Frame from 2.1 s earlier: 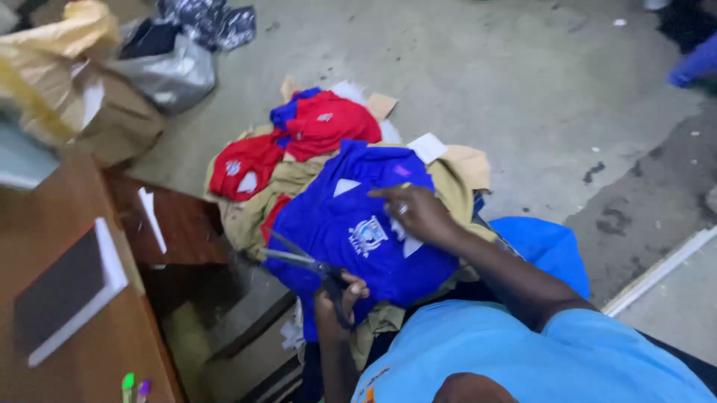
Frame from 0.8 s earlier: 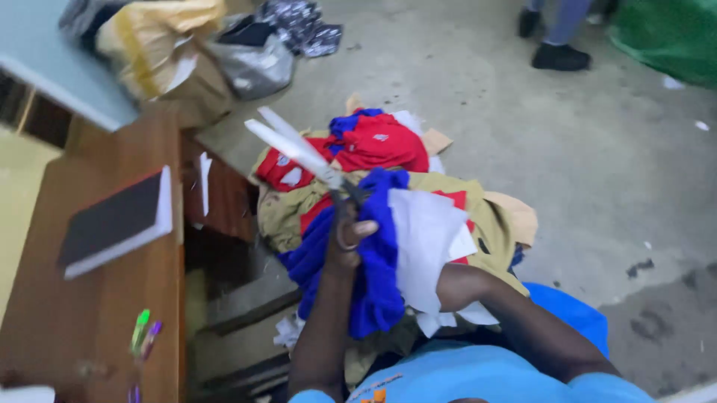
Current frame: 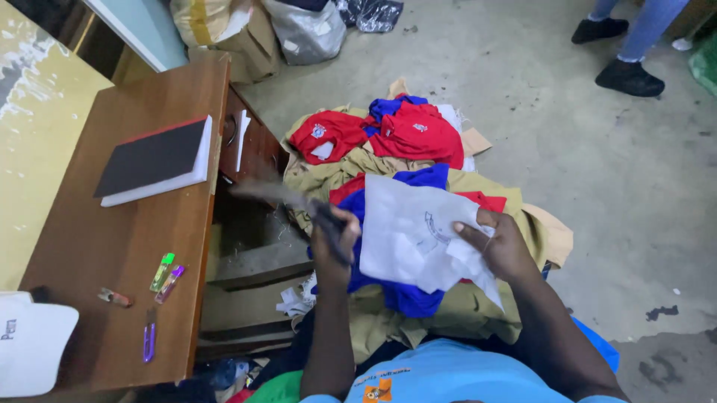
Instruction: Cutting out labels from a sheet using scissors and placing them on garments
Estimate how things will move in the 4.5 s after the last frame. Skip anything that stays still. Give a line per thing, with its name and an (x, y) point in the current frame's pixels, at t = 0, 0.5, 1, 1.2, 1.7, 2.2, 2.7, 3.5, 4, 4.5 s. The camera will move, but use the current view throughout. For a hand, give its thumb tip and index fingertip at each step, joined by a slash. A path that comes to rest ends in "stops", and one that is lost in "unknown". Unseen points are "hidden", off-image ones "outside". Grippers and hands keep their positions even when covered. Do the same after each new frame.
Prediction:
large black-handled scissors: (314, 208) (356, 233) (387, 234) (395, 216) (406, 248) (416, 214) (398, 322) (402, 302) (414, 284) (422, 281)
royal blue polo shirt: (375, 241) (357, 238) (355, 246) (360, 235) (360, 241) (367, 216) (373, 215) (369, 219) (369, 221) (376, 221)
white backing sheet: (420, 235) (438, 226) (437, 221) (443, 215) (448, 233) (453, 230) (447, 234) (440, 236) (441, 239) (444, 248)
left hand: (359, 226)/(349, 219) (404, 252)/(396, 247) (417, 253)/(405, 248) (417, 254)/(411, 245) (432, 283)/(425, 273) (422, 247)/(417, 235) (393, 361)/(392, 351) (393, 350)/(392, 334) (408, 325)/(404, 317) (420, 322)/(417, 310)
right hand: (449, 227)/(464, 236) (449, 270)/(439, 279) (429, 290)/(441, 260) (416, 283)/(429, 252) (447, 256)/(446, 252) (438, 245)/(442, 241) (442, 235)/(454, 232) (434, 241)/(449, 241) (434, 258)/(430, 258) (436, 268)/(433, 273)

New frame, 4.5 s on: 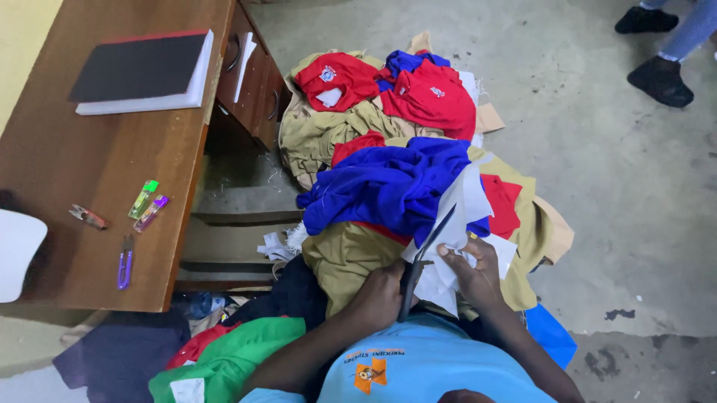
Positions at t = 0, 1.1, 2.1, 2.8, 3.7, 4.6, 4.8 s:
large black-handled scissors: (420, 256) (376, 258) (400, 269) (399, 262) (376, 269) (397, 267) (397, 264)
white backing sheet: (454, 229) (468, 227) (468, 230) (458, 248) (461, 222) (452, 255) (449, 256)
left hand: (410, 296)/(409, 284) (335, 284)/(339, 269) (373, 306)/(373, 297) (366, 295)/(371, 286) (355, 305)/(353, 294) (374, 300)/(370, 288) (380, 296)/(374, 287)
right hand: (442, 249)/(436, 252) (466, 235)/(461, 215) (451, 255)/(450, 238) (455, 254)/(456, 259) (467, 223)/(464, 206) (455, 256)/(453, 244) (451, 258)/(453, 256)

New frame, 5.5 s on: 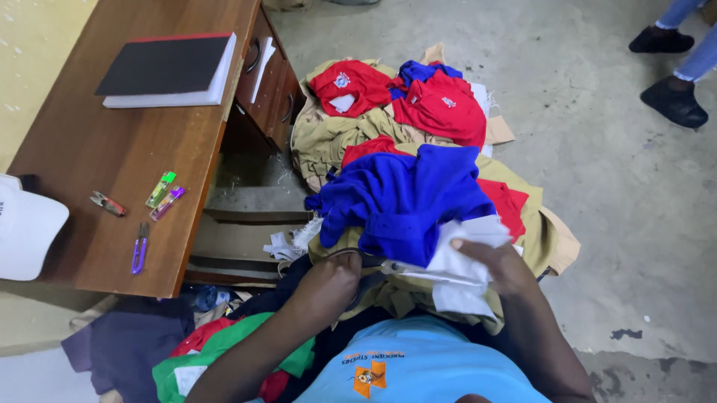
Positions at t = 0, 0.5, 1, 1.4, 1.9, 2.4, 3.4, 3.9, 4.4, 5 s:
large black-handled scissors: (388, 266) (381, 281) (375, 286) (387, 284) (386, 276) (371, 188) (345, 236) (348, 219) (263, 203) (254, 225)
royal blue polo shirt: (403, 201) (404, 202) (404, 205) (404, 202) (406, 200) (413, 204) (189, 337) stops
white backing sheet: (465, 263) (447, 270) (436, 275) (430, 280) (422, 282) (433, 275) (403, 265) (386, 263) (280, 210) (268, 219)
left hand: (343, 282)/(351, 275) (345, 315)/(349, 306) (340, 317)/(344, 310) (352, 320)/(352, 314) (357, 317)/(355, 312) (401, 220)/(379, 195) (345, 254)/(361, 261) (384, 270)/(379, 236) (273, 213)/(269, 217) (267, 214)/(257, 229)
right hand: (479, 274)/(462, 237) (457, 244)/(455, 232) (436, 255)/(428, 246) (429, 265)/(422, 257) (423, 266)/(421, 243) (429, 257)/(432, 240) (426, 257)/(416, 243) (376, 251)/(364, 225) (416, 229)/(409, 221) (432, 234)/(427, 236)

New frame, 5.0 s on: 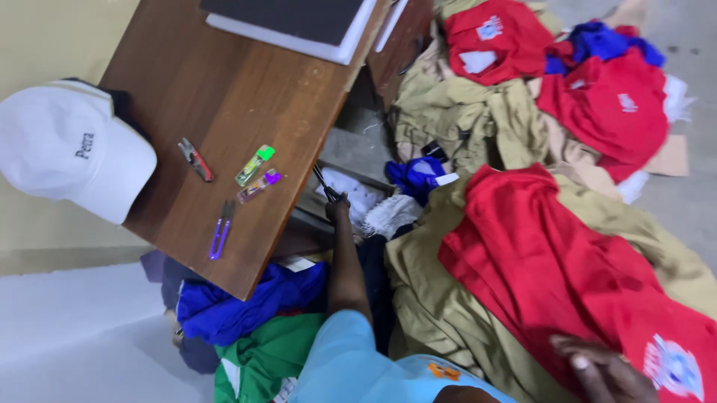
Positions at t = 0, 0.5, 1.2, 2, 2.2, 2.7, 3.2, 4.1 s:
large black-handled scissors: (329, 193) (338, 225) (471, 291) (493, 298) (584, 358) (503, 230) (548, 327) (561, 271)
red polo shirt with crest: (566, 274) (486, 245) (557, 287) (544, 284) (514, 272) (533, 235) (544, 262) (545, 264)
white backing sheet: hidden hidden (579, 352) (678, 380) (675, 372) (574, 339) (685, 390) (643, 383)
left hand: (346, 185)/(330, 196) (367, 245)/(357, 236) (537, 326)/(517, 298) (593, 360)/(585, 332) outside/(589, 402) (510, 256)/(513, 259) (595, 402)/(593, 358) (567, 337)/(538, 272)
right hand: (579, 356)/(569, 352) (612, 333)/(599, 331) outside/(565, 395) outside outside (626, 381)/(684, 369) outside/(620, 389) outside

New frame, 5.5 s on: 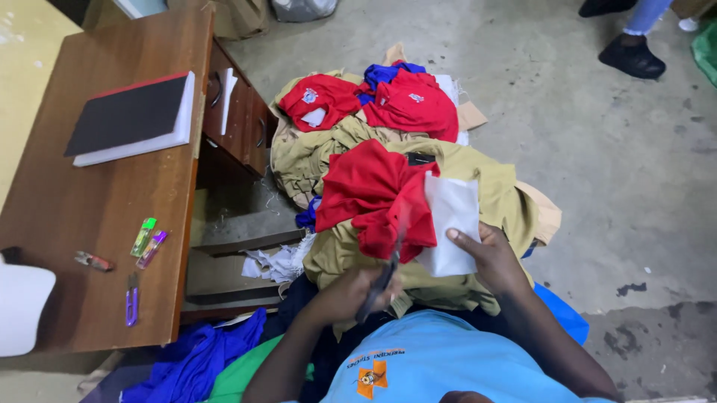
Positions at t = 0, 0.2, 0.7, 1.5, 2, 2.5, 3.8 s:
large black-handled scissors: (391, 264) (378, 309) (368, 300) (383, 289) (383, 287) (385, 274) (373, 287)
red polo shirt with crest: (379, 198) (376, 198) (370, 194) (365, 197) (364, 201) (367, 199) (360, 207)
white backing sheet: (453, 224) (456, 217) (442, 226) (439, 234) (428, 251) (424, 263) (436, 237)
left hand: (393, 287)/(397, 290) (363, 340)/(362, 329) (362, 339)/(359, 325) (372, 326)/(361, 315) (377, 322)/(370, 313) (374, 312)/(369, 310) (355, 320)/(352, 312)
right hand: (448, 232)/(444, 224) (458, 222)/(447, 215) (432, 225)/(432, 233) (428, 254)/(433, 265) (416, 272)/(420, 249) (423, 268)/(420, 249) (427, 232)/(421, 217)

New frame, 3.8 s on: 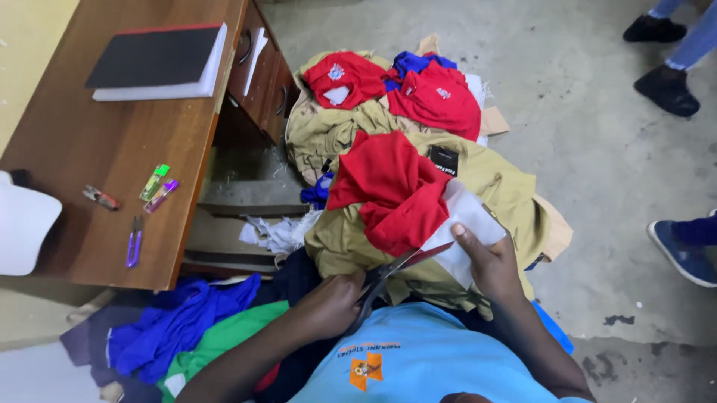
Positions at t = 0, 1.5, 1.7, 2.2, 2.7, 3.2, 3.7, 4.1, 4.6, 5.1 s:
large black-handled scissors: (384, 273) (384, 271) (387, 272) (396, 275) (393, 276) (399, 278) (381, 267) (389, 274) (375, 280) (377, 280)
red polo shirt with crest: (390, 190) (391, 193) (398, 192) (392, 192) (388, 192) (391, 195) (392, 193) (406, 187) (396, 185) (393, 189)
white backing sheet: (463, 233) (467, 232) (475, 229) (468, 245) (454, 257) (444, 275) (459, 274) (485, 263) (424, 278) (413, 287)
left hand: (361, 302)/(360, 294) (347, 293)/(355, 280) (355, 297)/(359, 287) (370, 308)/(370, 296) (355, 306)/(362, 301) (369, 309)/(367, 301) (354, 284)/(357, 277) (351, 303)/(356, 287) (338, 317)/(343, 306) (342, 316)/(345, 309)
right hand: (456, 227)/(449, 210) (468, 232)/(462, 216) (473, 214)/(498, 244) (465, 235)/(488, 263) (456, 252)/(455, 256) (445, 266)/(440, 258) (464, 260)/(445, 241) (487, 234)/(488, 229) (422, 252)/(426, 257) (415, 263)/(410, 258)

